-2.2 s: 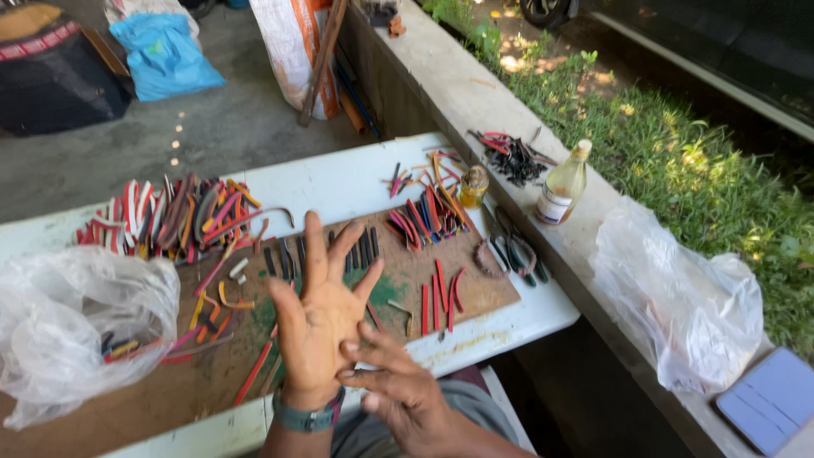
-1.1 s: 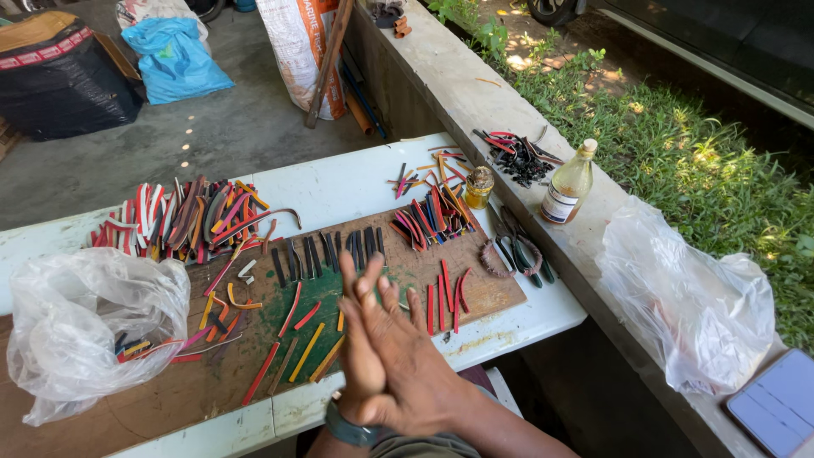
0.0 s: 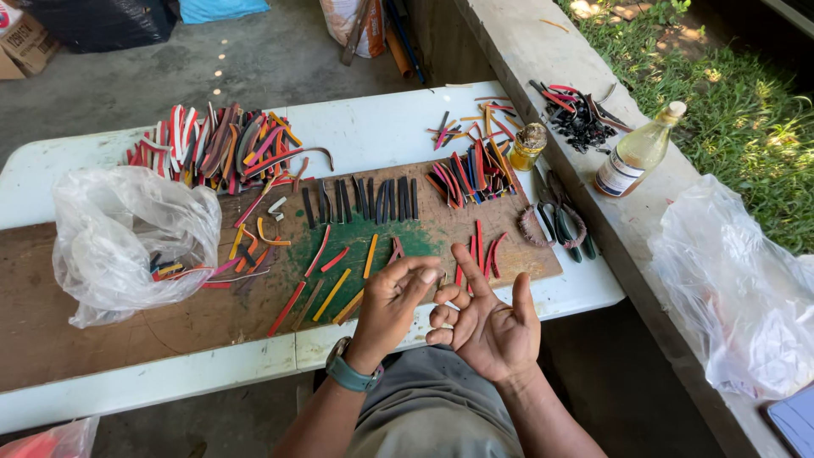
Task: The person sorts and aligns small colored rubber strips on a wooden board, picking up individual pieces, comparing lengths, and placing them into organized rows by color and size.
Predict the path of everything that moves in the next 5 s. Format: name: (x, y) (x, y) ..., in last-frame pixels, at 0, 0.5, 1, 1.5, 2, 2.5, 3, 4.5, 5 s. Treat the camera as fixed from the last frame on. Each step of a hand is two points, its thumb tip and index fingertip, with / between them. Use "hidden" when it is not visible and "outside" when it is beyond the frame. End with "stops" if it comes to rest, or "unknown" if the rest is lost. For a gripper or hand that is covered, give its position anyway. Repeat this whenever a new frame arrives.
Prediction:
left hand: (431, 273)/(438, 265) (446, 274)/(443, 272) (484, 344)/(480, 303) (488, 336)/(478, 341) (445, 358)/(450, 366) (467, 335)/(453, 337) (467, 318)/(470, 308) (435, 309)/(447, 293) (437, 314)/(452, 315)
right hand: (530, 274)/(453, 249) (512, 296)/(445, 262) (558, 293)/(462, 247) (516, 321)/(482, 247) (523, 297)/(463, 250) (550, 294)/(462, 256) (478, 318)/(470, 285) (458, 302)/(460, 296) (466, 318)/(468, 314)

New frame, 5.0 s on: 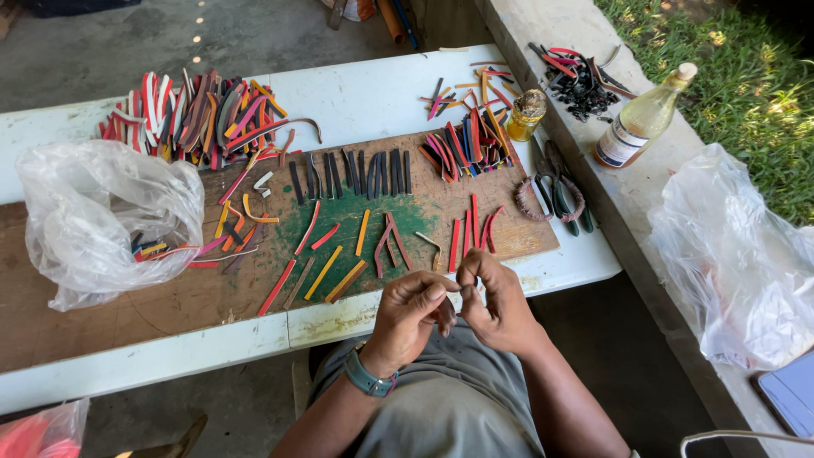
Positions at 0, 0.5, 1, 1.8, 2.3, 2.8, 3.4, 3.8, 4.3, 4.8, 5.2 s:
black rubber strip: (407, 172) (407, 172) (407, 172) (407, 172) (407, 172) (407, 172) (407, 172) (444, 137) (392, 250) (358, 293) (310, 306)
left hand: (439, 286)/(455, 287) (420, 278)/(431, 292) (453, 314)/(456, 289) (400, 273)/(434, 299) (440, 282)/(431, 287) (468, 321)/(455, 319) (430, 307)/(425, 316) (422, 313)/(425, 321) (381, 313)/(392, 334) (366, 302)/(368, 301) (315, 312)/(300, 302)
right hand: (469, 289)/(471, 285) (445, 295)/(450, 284) (494, 290)/(492, 289) (450, 316)/(454, 289) (496, 265)/(499, 258) (495, 227)/(511, 218) (411, 189)/(411, 157) (452, 151)/(456, 140) (434, 277)/(447, 266) (391, 334)/(399, 311) (414, 287)/(415, 280)

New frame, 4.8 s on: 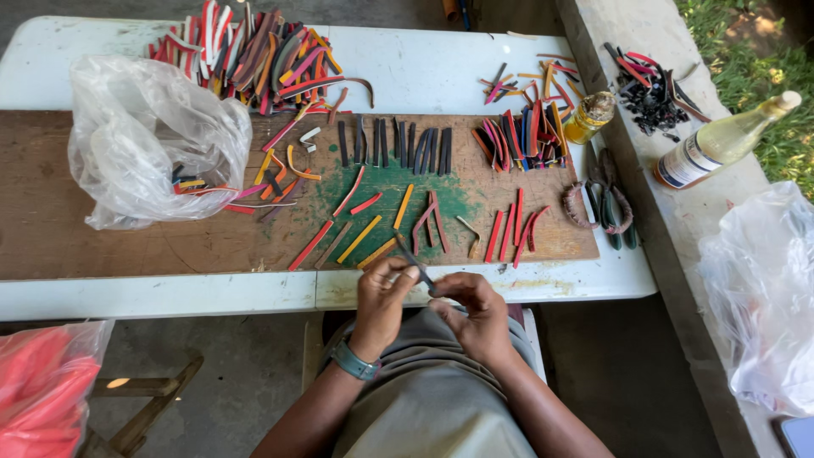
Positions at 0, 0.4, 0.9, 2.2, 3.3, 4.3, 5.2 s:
black rubber strip: (415, 261) (362, 265) (327, 262) (442, 230) (458, 229) (462, 244) (459, 244)
yellow rubber strip: (359, 239) (359, 239) (359, 239) (434, 234) (437, 231) (442, 249) (439, 248)
left hand: (417, 271)/(418, 271) (363, 272)/(350, 260) (329, 269)/(317, 257) (433, 266)/(439, 219) (441, 247)/(451, 219) (449, 248)/(441, 215) (449, 245)/(441, 225)
right hand: (435, 307)/(447, 286) (466, 265)/(469, 259) (388, 229)/(380, 222) (445, 272)/(441, 242) (450, 263)/(454, 236) (454, 257)/(454, 247) (453, 252)/(454, 250)

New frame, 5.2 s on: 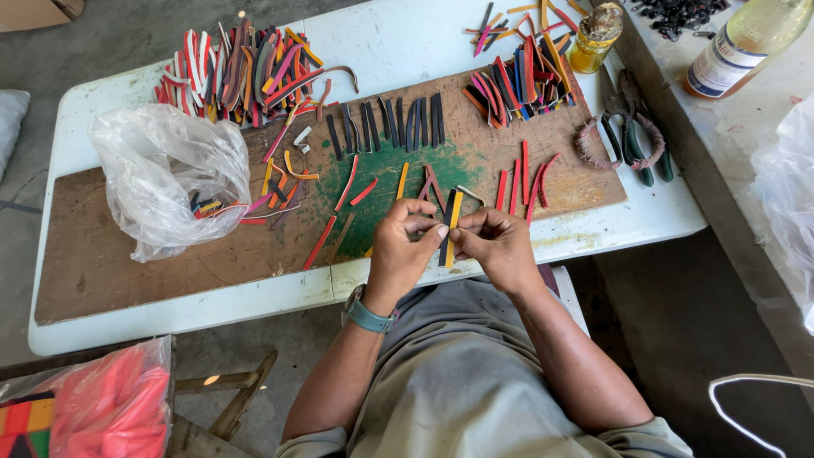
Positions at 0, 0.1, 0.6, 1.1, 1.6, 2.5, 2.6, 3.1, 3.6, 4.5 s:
black rubber strip: (446, 228) (445, 230) (445, 249) (443, 248) (443, 247) (450, 249) (453, 240) (459, 231) (531, 35) hidden
yellow rubber strip: (453, 228) (451, 230) (452, 250) (449, 250) (450, 248) (457, 250) (460, 238) (466, 231) (537, 30) hidden
left hand: (445, 228)/(434, 207) (442, 231)/(432, 206) (440, 226)/(446, 210) (444, 224)/(443, 207) (445, 217)/(447, 213) (451, 221)/(452, 215) (447, 213)/(448, 206) (457, 233)/(448, 200) (360, 194)/(354, 185) (446, 69)/(443, 71)
right hand: (456, 233)/(457, 230) (454, 234)/(457, 231) (457, 231)/(456, 223) (455, 231)/(457, 223) (461, 221)/(458, 219) (463, 223)/(463, 220) (463, 236)/(460, 217) (469, 229)/(473, 217) (534, 61)/(536, 59) (420, 161)/(424, 138)

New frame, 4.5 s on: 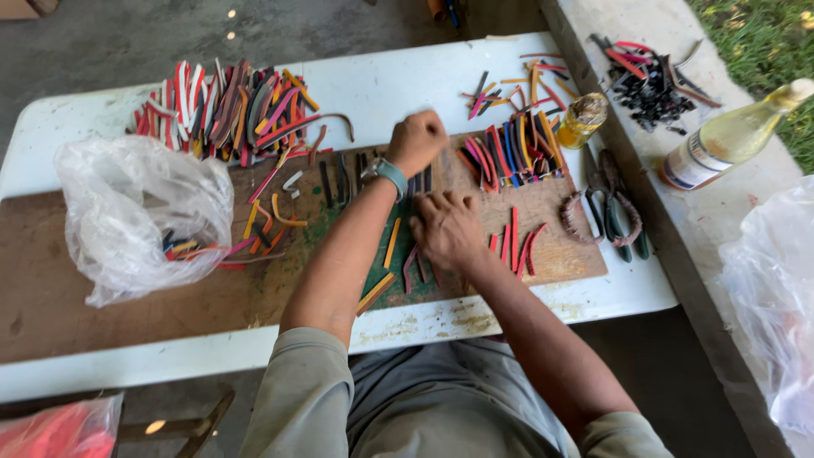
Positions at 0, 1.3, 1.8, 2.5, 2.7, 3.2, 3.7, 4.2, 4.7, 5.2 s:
black rubber strip: (427, 172) (325, 364) (333, 332) (341, 330) (331, 317) (311, 304) (342, 297) (370, 291) (379, 287) (379, 286)
orange and brown rubber strip: (374, 294) (374, 294) (374, 294) (374, 294) (374, 294) (358, 275) (373, 293) (416, 238) (543, 133) hidden
left hand: (444, 132)/(442, 134) (325, 351)/(287, 302) (334, 345)/(322, 320) (343, 338)/(341, 324) (334, 330)/(332, 318) (314, 315)/(313, 303) (377, 299)/(374, 295) (373, 295)/(374, 283) (381, 306)/(380, 285) (383, 301)/(377, 269)
right hand: (415, 221)/(419, 197) (320, 326)/(324, 318) (331, 321)/(337, 316) (485, 218)/(481, 212) (418, 275)/(411, 267) (376, 274)/(375, 267) (392, 285)/(388, 288) (436, 240)/(432, 248) (540, 149)/(535, 150) (422, 247)/(423, 240)

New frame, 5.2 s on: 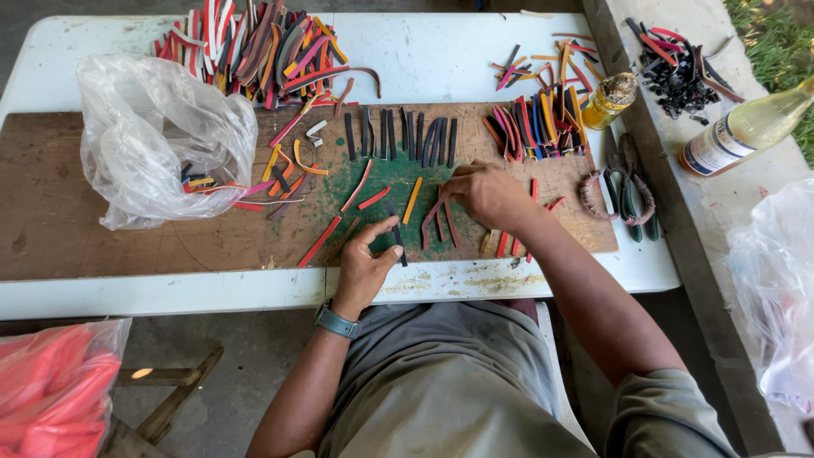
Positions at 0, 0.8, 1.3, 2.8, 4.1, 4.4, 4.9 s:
black rubber strip: (397, 234) (398, 235) (446, 218) (445, 226) (452, 224) (463, 224) (464, 223)
reddish-brown rubber strip: (450, 219) (450, 219) (450, 200) (499, 210) (507, 218) (479, 219) (478, 221)
left hand: (400, 249)/(397, 217) (399, 250)/(396, 220) (434, 204)/(436, 186) (447, 223)/(446, 201) (456, 239)/(457, 212) (457, 251)/(469, 211) (457, 254)/(468, 207)
right hand: (444, 199)/(444, 194) (455, 189)/(450, 185) (449, 197)/(453, 188) (491, 230)/(482, 227) (490, 250)/(483, 244) (476, 256)/(469, 240) (479, 252)/(472, 234)

